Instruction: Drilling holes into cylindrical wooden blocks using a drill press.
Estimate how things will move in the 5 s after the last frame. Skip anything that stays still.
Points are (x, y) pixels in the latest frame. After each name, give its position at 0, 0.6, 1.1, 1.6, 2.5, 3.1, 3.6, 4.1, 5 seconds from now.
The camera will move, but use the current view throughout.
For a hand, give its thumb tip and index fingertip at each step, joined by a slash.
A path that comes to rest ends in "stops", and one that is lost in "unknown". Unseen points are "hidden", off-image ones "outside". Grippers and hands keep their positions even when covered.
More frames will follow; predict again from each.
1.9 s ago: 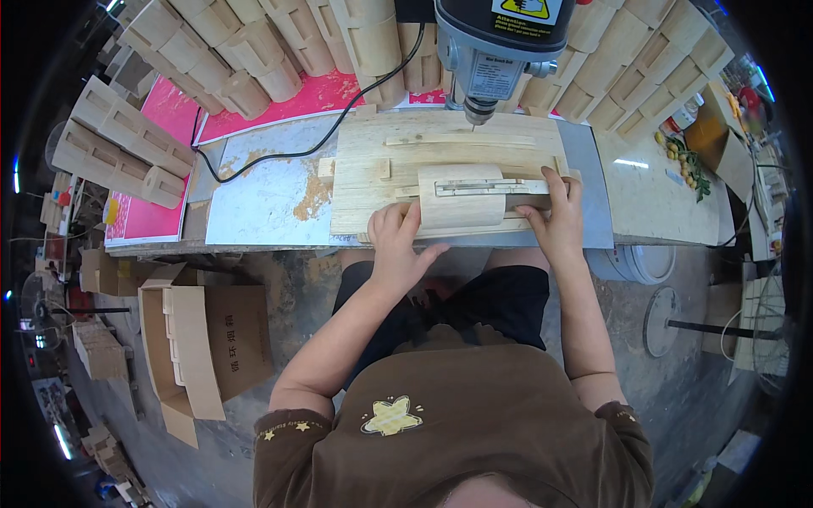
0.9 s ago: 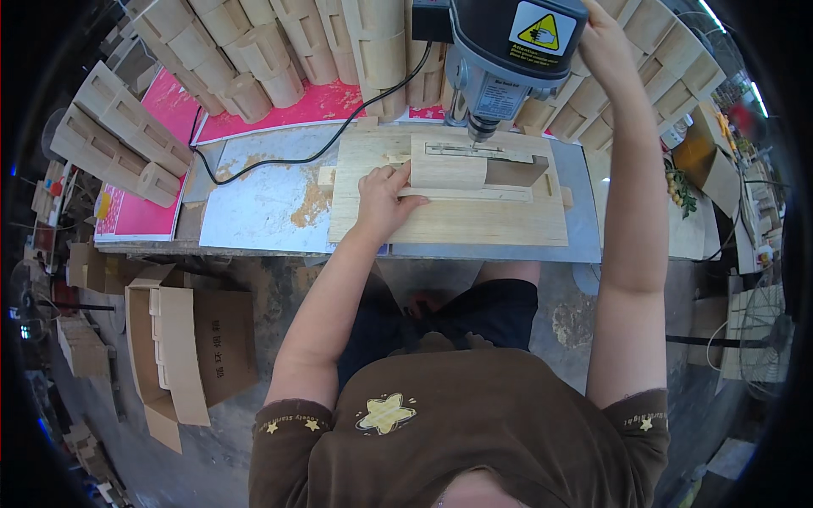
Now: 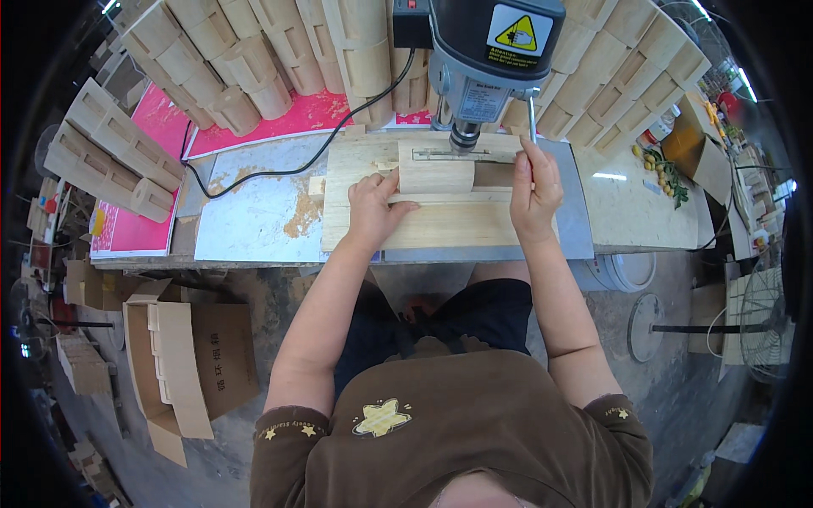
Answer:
slotted wooden cylinder: (436, 168) (464, 170) (462, 170) (466, 171) (382, 201) (387, 220) (432, 209) (454, 186) (439, 170)
wooden drilling jig: (485, 175) (511, 176) (510, 176) (514, 178) (476, 200) (465, 218) (486, 213) (498, 192) (488, 175)
drill press feed lever with red knob: (532, 132) (568, 20) (542, 131) (556, 122) (573, 25) hidden hidden hidden (569, 30)
left hand: (412, 205)/(404, 175) (438, 209)/(429, 169) (438, 208)/(429, 171) (439, 206)/(429, 168) (371, 226)/(359, 207) (366, 199)/(362, 223) (417, 241)/(401, 209) (429, 228)/(417, 187) (412, 207)/(406, 170)
right hand: (526, 157)/(527, 139) (558, 8)/(558, 11) (543, 153)/(538, 145) (561, 125)/(555, 123) (519, 193)/(515, 173) (488, 211)/(489, 188) (493, 205)/(490, 177) (497, 192)/(497, 163) (554, 1)/(545, 2)

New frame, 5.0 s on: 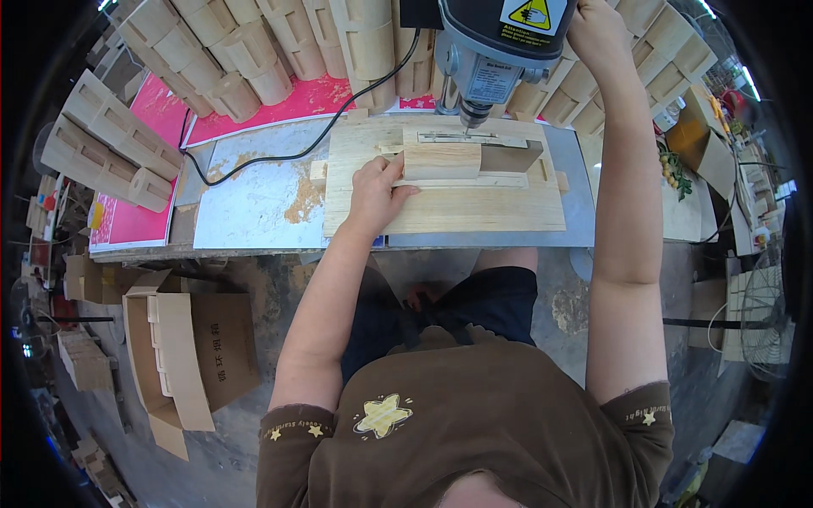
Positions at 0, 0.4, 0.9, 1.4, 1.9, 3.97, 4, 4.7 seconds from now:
slotted wooden cylinder: (442, 154) (439, 157) (432, 159) (465, 159) (464, 155) (150, 198) (141, 198) (128, 171)
wooden drilling jig: (493, 159) (489, 161) (485, 161) (514, 164) (511, 159) (483, 203) (485, 203) (499, 207)
drill press feed lever with red knob: (575, 15) (554, 99) (533, 111) (557, 13) (540, 111) hidden hidden hidden
left hand: (415, 191)/(409, 153) (409, 193)/(405, 156) (407, 192)/(400, 166) (437, 193)/(431, 157) (435, 189)/(430, 157) (152, 213)/(134, 211) (142, 212)/(125, 211) (125, 171)/(108, 166)
right hand: outside (563, 111)/(559, 108) (534, 132)/(534, 123) outside/(558, 1) (542, 135)/(538, 129) (538, 206)/(534, 188) (538, 207)/(534, 188) (550, 224)/(548, 204)

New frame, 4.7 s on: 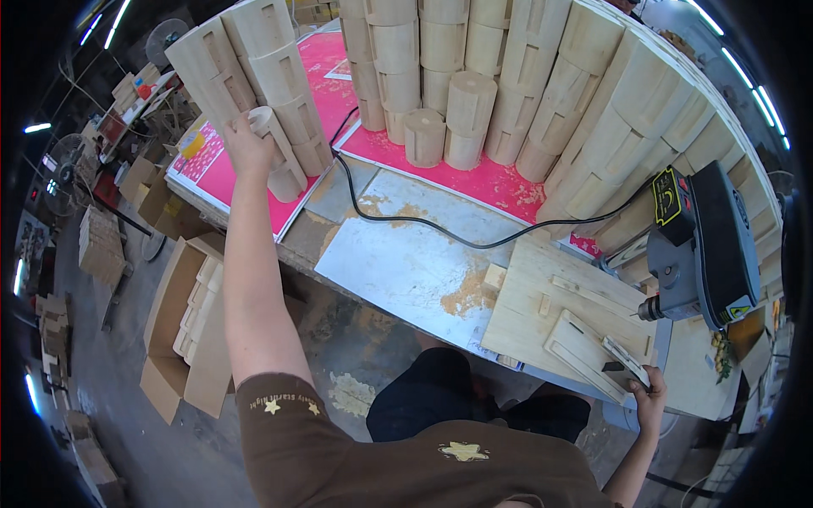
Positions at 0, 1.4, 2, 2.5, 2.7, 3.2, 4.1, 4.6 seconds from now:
slotted wooden cylinder: (424, 138) (405, 212) (539, 350) (549, 349) (567, 346) (578, 346) (589, 302) (589, 303)
wooden drilling jig: (602, 359) (594, 362) (594, 369) (597, 367) (604, 366) (611, 366) (623, 326) (624, 327)
left hand: (268, 136)/(250, 117) (387, 199)/(393, 190) (557, 347)/(550, 320) (573, 325)/(567, 312) (573, 283)/(567, 280) (568, 287)/(564, 283) (561, 331)/(567, 291) (561, 328)/(569, 292)
right hand: (632, 387)/(638, 372) (625, 388)/(636, 369) (624, 376)/(628, 361) (624, 373)/(630, 358) (622, 372)/(629, 356) (621, 370)/(628, 353) (629, 327)/(642, 305) (743, 235)/(735, 227)

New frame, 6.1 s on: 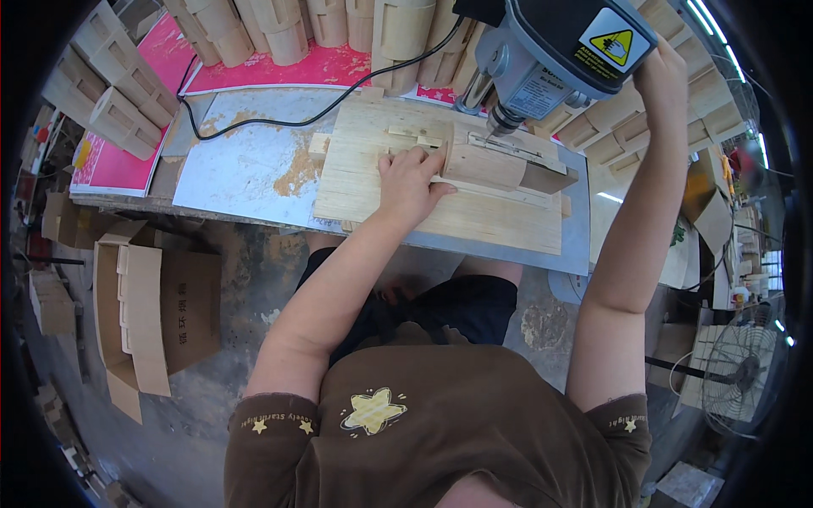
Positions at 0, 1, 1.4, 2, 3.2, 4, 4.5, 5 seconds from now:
slotted wooden cylinder: (484, 160) (475, 158) (482, 157) (409, 229) (457, 207) (452, 152) stops
wooden drilling jig: (532, 178) (525, 176) (532, 177) (473, 248) (504, 225) (503, 169) stops
drill press feed lever with red knob: (650, 48) (621, 102) (638, 47) (638, 47) (638, 47) (638, 47) (639, 54) (582, 137)
left hand: (450, 190)/(446, 150) (445, 189)/(439, 148) (458, 186)/(448, 157) (358, 257)/(352, 231) (423, 223)/(413, 192) (421, 186)/(416, 142) stops
right hand: (638, 32)/(629, 44) (636, 81)/(628, 88) (580, 113)/(585, 90) (507, 247)/(512, 226) (521, 230)/(526, 210) (529, 158)/(543, 129) (638, 42)/(633, 45) (570, 161)/(568, 149)

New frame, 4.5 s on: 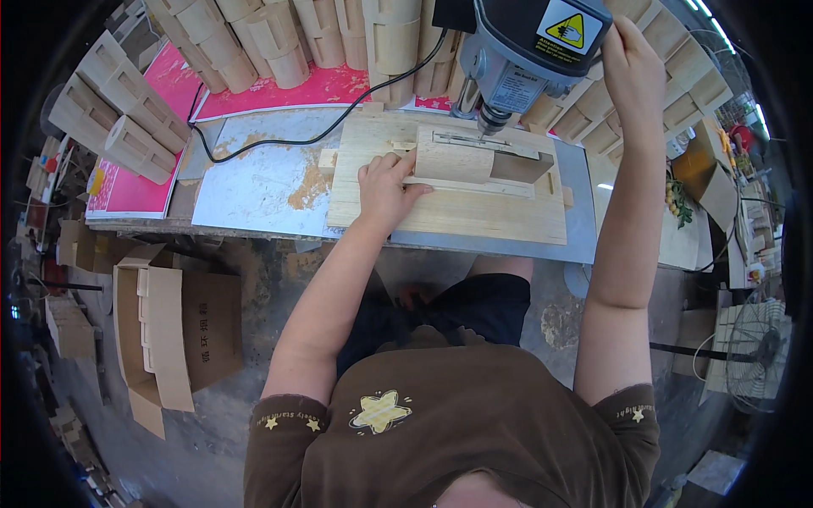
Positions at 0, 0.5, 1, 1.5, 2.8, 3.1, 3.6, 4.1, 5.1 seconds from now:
slotted wooden cylinder: (453, 155) (450, 156) (449, 157) (478, 159) (476, 157) (463, 167) (347, 228) (439, 221) (457, 154)
wooden drilling jig: (503, 166) (499, 167) (497, 168) (525, 172) (523, 170) (512, 181) (452, 224) (490, 230) (506, 166)
drill press feed lever with red knob: (607, 36) (566, 124) (588, 110) (600, 64) (604, 29) (604, 29) (604, 29) hidden hidden
left hand: (427, 191)/(420, 150) (423, 192)/(415, 152) (423, 192)/(414, 155) (446, 189)/(440, 155) (456, 187)/(442, 159) (435, 191)/(426, 167) (321, 209)/(318, 228) (407, 220)/(405, 229) (430, 189)/(416, 147)
right hand: (604, 24)/(601, 28) (559, 149)/(556, 138) (591, 103)/(586, 102) (597, 53)/(602, 67) (576, 60)/(570, 52) (524, 176)/(531, 158) (495, 220)/(500, 198) (496, 227)/(501, 206) (530, 150)/(544, 123)

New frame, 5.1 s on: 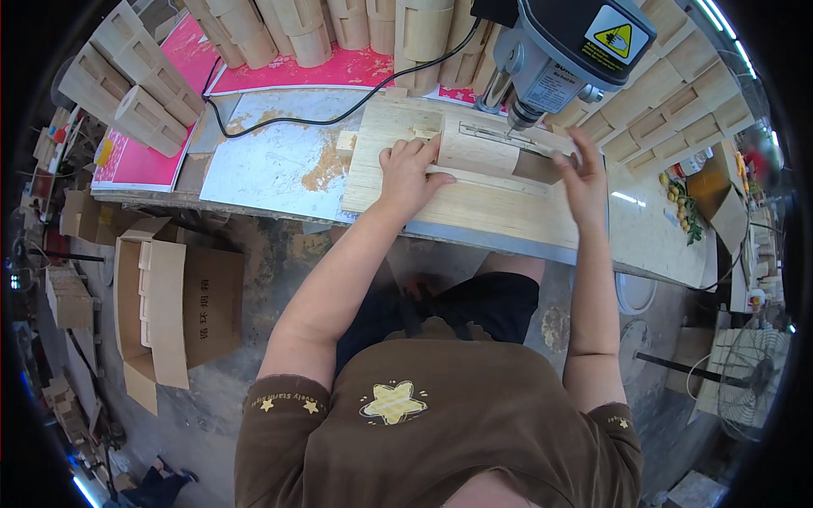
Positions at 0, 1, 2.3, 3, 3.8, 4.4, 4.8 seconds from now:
slotted wooden cylinder: (479, 147) (477, 147) (496, 153) (492, 151) (330, 164) (227, 168) (135, 122)
wooden drilling jig: (528, 165) (527, 166) (543, 172) (539, 169) (499, 222) (500, 244) (501, 238)
drill press feed lever with red knob: hidden (600, 123) (610, 124) (640, 81) hidden hidden hidden
left hand: (449, 181)/(438, 137) (447, 181)/(443, 137) (467, 186)/(460, 144) (463, 184)/(457, 141) (317, 178)/(308, 149) (248, 187)/(215, 179) (153, 134)/(131, 136)
right hand: (554, 151)/(570, 126) (598, 153)/(594, 136) (604, 138)/(598, 141) (641, 55)/(633, 49) (554, 232)/(556, 214) (541, 218)/(539, 213) (539, 220)/(539, 220)

